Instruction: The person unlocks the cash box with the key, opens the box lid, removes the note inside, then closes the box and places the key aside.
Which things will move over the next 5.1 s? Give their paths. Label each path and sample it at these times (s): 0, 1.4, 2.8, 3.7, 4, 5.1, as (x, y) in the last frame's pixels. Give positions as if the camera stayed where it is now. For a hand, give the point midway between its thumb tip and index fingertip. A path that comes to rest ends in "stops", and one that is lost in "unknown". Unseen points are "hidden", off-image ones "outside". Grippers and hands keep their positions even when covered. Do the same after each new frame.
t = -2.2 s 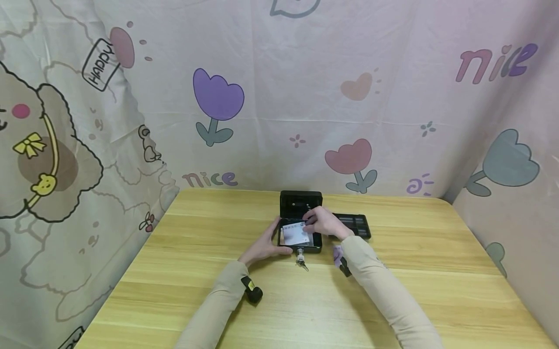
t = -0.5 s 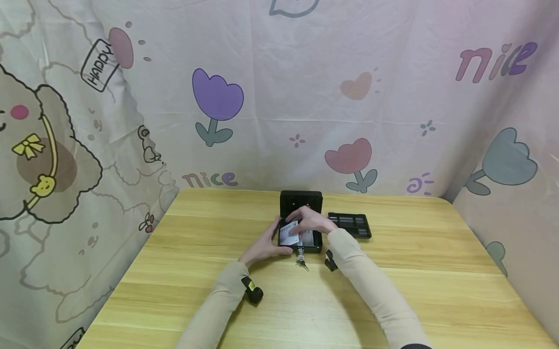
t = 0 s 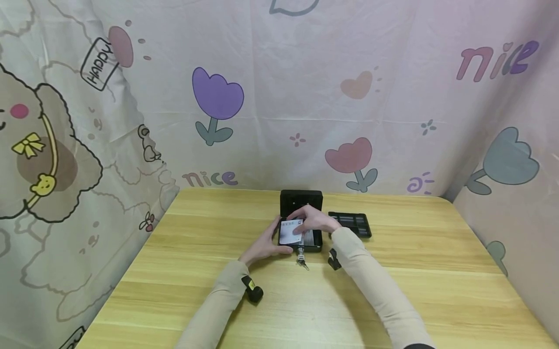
folded blue banknote: (291, 232) (338, 237) (376, 252) stops
right hand: (285, 228) (333, 231) (376, 248) (374, 249) (375, 247) (368, 232)

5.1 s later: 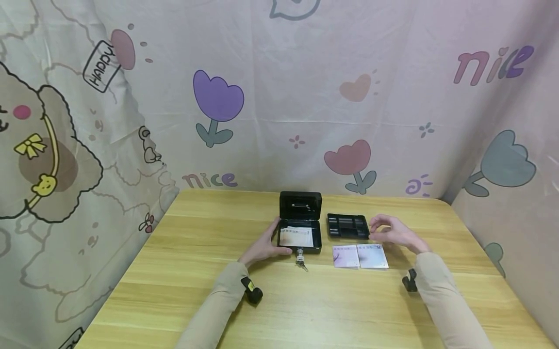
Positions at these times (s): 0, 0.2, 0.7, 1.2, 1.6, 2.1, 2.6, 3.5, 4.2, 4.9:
right hand: (367, 233) (363, 232) (349, 231) (331, 233) (320, 232) (307, 230) (298, 232) (291, 233) (290, 232) (289, 228)

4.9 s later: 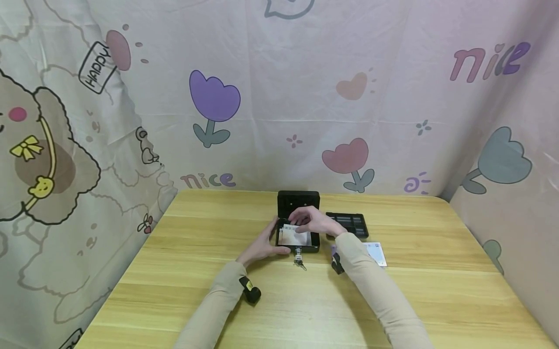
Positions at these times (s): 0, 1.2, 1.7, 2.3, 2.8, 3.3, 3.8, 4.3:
folded orange banknote: (294, 235) (298, 232) (300, 228) (311, 229) (329, 230) (349, 235) (365, 243) (381, 246)
right hand: (287, 227) (290, 222) (293, 217) (304, 217) (322, 218) (342, 222) (361, 228) (376, 232)

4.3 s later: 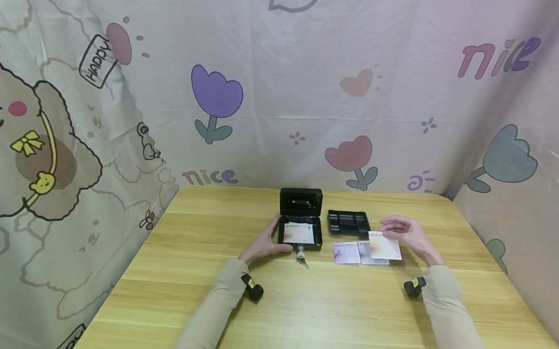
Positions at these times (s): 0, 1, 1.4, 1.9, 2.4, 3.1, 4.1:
folded orange banknote: (384, 245) (402, 250) (403, 252) stops
right hand: (379, 231) (398, 235) (397, 237) (396, 237) (397, 233) (388, 230) (355, 231)

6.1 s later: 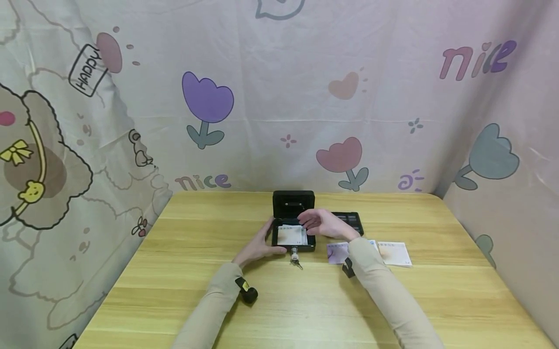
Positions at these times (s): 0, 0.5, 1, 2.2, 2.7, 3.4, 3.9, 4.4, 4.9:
folded orange banknote: (292, 236) (292, 236) (290, 235) (288, 233) (286, 232) (286, 231) (288, 229) (290, 226) (298, 225)
right hand: (298, 228) (296, 228) (294, 228) (283, 224) (276, 226) (276, 227) (278, 225) (280, 220) (288, 219)

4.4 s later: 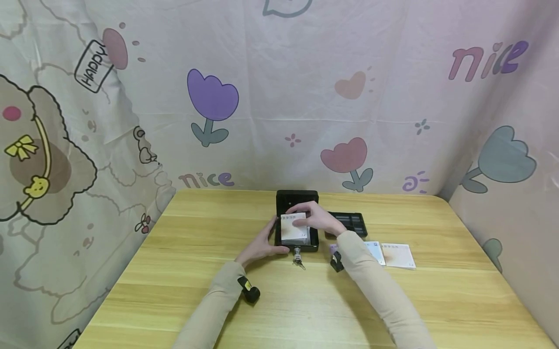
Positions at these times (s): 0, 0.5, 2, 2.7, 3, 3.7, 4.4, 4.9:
folded orange banknote: (293, 226) (302, 226) (364, 228) (394, 234) (407, 238) (425, 244) (431, 252) (429, 254)
right hand: (284, 220) (292, 219) (356, 222) (388, 226) (401, 231) (419, 238) (423, 246) (423, 248)

